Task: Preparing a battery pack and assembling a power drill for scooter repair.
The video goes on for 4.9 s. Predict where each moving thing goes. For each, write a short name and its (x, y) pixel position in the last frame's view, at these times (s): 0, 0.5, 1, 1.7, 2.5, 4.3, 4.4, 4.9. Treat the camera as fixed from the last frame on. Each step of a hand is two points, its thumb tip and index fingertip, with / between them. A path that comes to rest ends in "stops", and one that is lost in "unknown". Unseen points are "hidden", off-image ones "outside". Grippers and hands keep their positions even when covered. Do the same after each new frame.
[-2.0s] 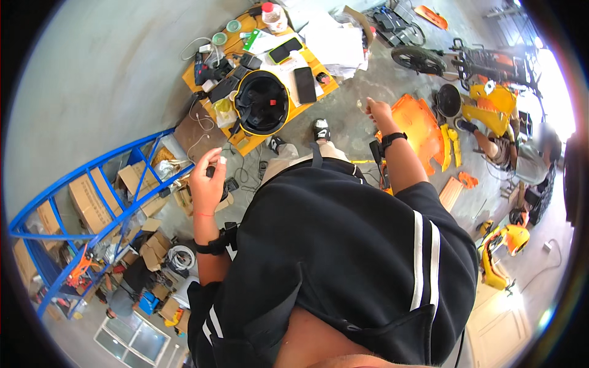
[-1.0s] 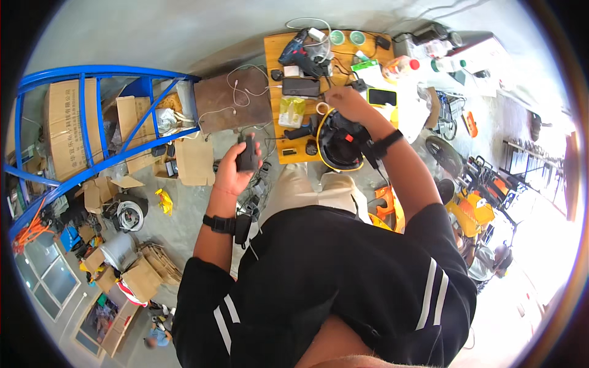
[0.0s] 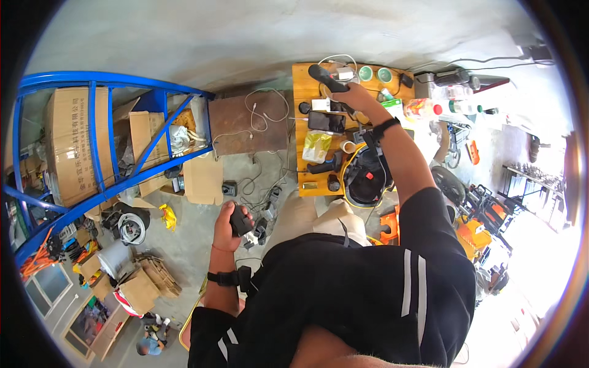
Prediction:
blue cordless power drill: (327, 80) (479, 135) (533, 258) (528, 297) (524, 291) (527, 274) (528, 274) (528, 249)
black drill battery pack: (240, 221) (347, 219) (464, 275) (471, 315) hidden hidden hidden hidden
black drill battery pack: hidden (425, 196) (487, 275) (487, 312) (473, 305) (497, 283) (496, 285) (492, 270)
left hand: (231, 204)/(236, 204) (373, 200)/(382, 175) (476, 280)/(491, 255) (479, 316)/(496, 292) (471, 300)/(469, 285) (478, 274)/(510, 285) (479, 276)/(510, 286) (481, 266)/(506, 278)
right hand: (336, 98)/(344, 90) (459, 181)/(452, 142) (517, 272)/(523, 252) (510, 309)/(522, 294) (500, 310)/(511, 294) (528, 276)/(530, 265) (528, 276)/(530, 265) (531, 255)/(526, 242)

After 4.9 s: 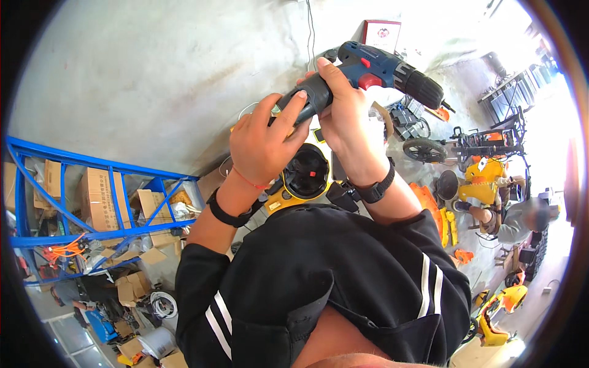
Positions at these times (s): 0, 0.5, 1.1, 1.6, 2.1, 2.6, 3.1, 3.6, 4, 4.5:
blue cordless power drill: (359, 68) (339, 67) (261, 91) (267, 82) (286, 101) (215, 95) (238, 102) (240, 103) (247, 116) (228, 161)
black drill battery pack: hidden hidden (263, 154) (286, 145) (320, 162) (262, 151) (263, 171) (260, 172) (260, 178) (251, 212)
black drill battery pack: (288, 109) (283, 116) (314, 152) (331, 123) (368, 149) (388, 153) (371, 133) (371, 134) (364, 167) (326, 148)
left hand: (300, 121)/(305, 97) (295, 125)/(295, 102) (260, 107)/(284, 115) (275, 99)/(304, 97) (309, 140)/(337, 104) (222, 118)/(256, 87) (223, 116)/(260, 103) (225, 117)/(261, 105) (234, 127)/(264, 120) (216, 173)/(242, 165)
right hand: (325, 63)/(320, 67) (310, 65)/(307, 70) (264, 125)/(275, 100) (332, 137)/(330, 117) (358, 156)/(368, 135) (407, 163)/(405, 142) (393, 129)/(361, 123) (388, 121)/(362, 121) (367, 160)/(363, 162) (324, 149)/(330, 143)

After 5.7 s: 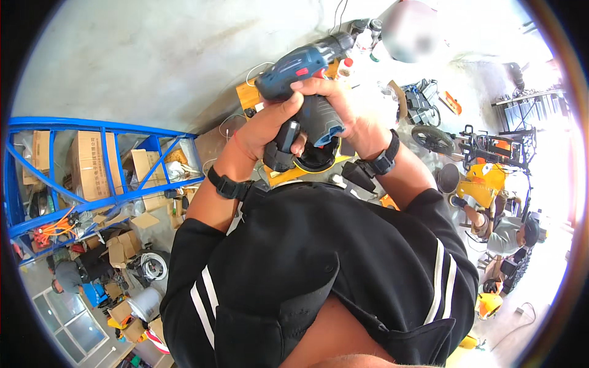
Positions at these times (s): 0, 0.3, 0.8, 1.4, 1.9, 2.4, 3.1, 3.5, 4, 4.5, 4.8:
blue cordless power drill: (299, 74) (357, 41) (381, 52) (383, 51) (381, 51) (373, 58) (383, 59) (388, 52) (380, 47) (387, 53) (376, 54)
black drill battery pack: (282, 147) (280, 127) (290, 123) (313, 114) (309, 111) (305, 111) (310, 112) (312, 114) (313, 118) (340, 133) (334, 130)
left hand: (295, 91)/(314, 115) (260, 93)/(288, 96) (269, 105)/(304, 104) (315, 137)/(310, 101) (312, 129)/(299, 96) (313, 124)/(295, 87) (322, 126)/(291, 84) (324, 133)/(292, 87) (319, 134)/(297, 95) (341, 162)/(311, 123) (333, 141)/(329, 121)
right hand: (301, 74)/(275, 92) (348, 45)/(326, 40) (363, 49)/(351, 47) (359, 45)/(358, 45) (357, 45)/(359, 47) (347, 50)/(348, 52) (361, 56)/(344, 51) (375, 57)/(353, 48) (363, 56)/(343, 54) (407, 68)/(393, 29) (390, 62)/(371, 31)

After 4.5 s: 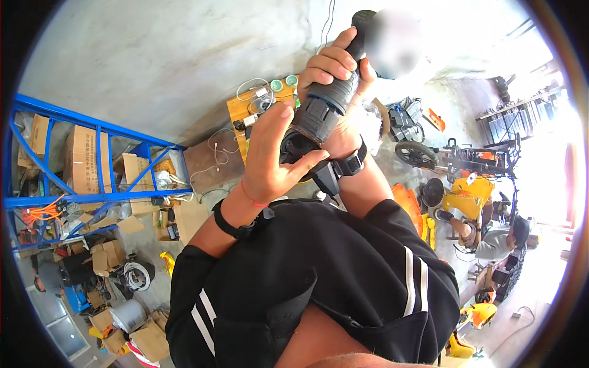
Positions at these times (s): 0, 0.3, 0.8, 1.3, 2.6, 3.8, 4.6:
blue cordless power drill: (354, 53) (344, 53) (342, 29) (379, 37) (349, 47) (348, 46) (331, 52)
black drill battery pack: (315, 120) (310, 119) (288, 99) (299, 108) (289, 94) (290, 97) (287, 108)
left hand: (317, 151)/(288, 106) (310, 131)/(304, 107) (300, 121)/(268, 88) (293, 131)/(281, 104) (296, 110)/(275, 71) (257, 69)/(282, 61) (256, 83)/(276, 72)
right hand: (373, 65)/(359, 33) (357, 59)/(340, 35) (331, 28)/(320, 28) (353, 46)/(345, 39) (317, 52)/(319, 59) (343, 55)/(323, 51) (322, 57)/(313, 61)

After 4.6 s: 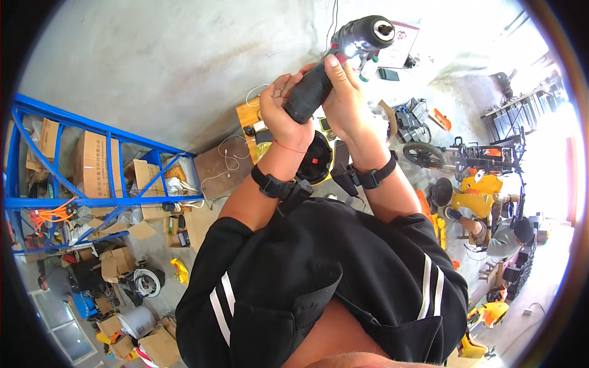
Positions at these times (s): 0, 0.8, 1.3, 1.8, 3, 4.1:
blue cordless power drill: (339, 53) (325, 126) (258, 173) (210, 223) (232, 202) (182, 257)
black drill battery pack: (299, 108) hidden hidden (231, 237) (234, 218) (221, 266)
left hand: (269, 85)/(288, 75) (285, 144)/(292, 136) (241, 197)/(215, 182) (177, 274)/(190, 260) (240, 207)/(246, 201) (196, 247)/(206, 243)
right hand: (331, 58)/(322, 63) (312, 134)/(297, 136) (253, 174)/(241, 178) (210, 230)/(211, 233) (232, 223)/(238, 203) (229, 281)/(207, 255)

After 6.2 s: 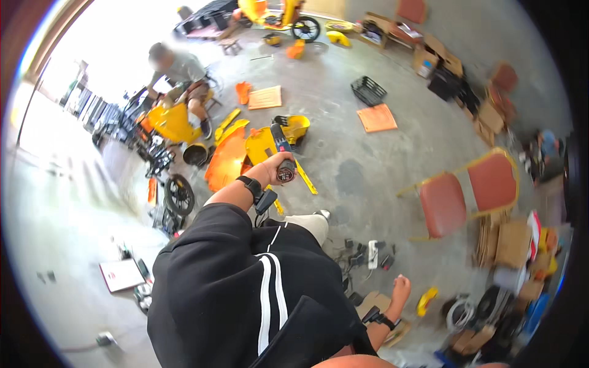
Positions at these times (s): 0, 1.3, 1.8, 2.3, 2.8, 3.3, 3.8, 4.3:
blue cordless power drill: (282, 147) (307, 93) (300, 105) (269, 72) (262, 19) (237, 4) outside outside
black drill battery pack: (286, 172) (304, 107) (306, 121) (280, 82) (277, 25) (256, 5) outside outside
left hand: (295, 158)/(294, 162) (308, 92)/(313, 100) (301, 106)/(309, 110) (274, 71)/(279, 74) (268, 20)/(272, 21) (246, 3)/(248, 5) outside outside

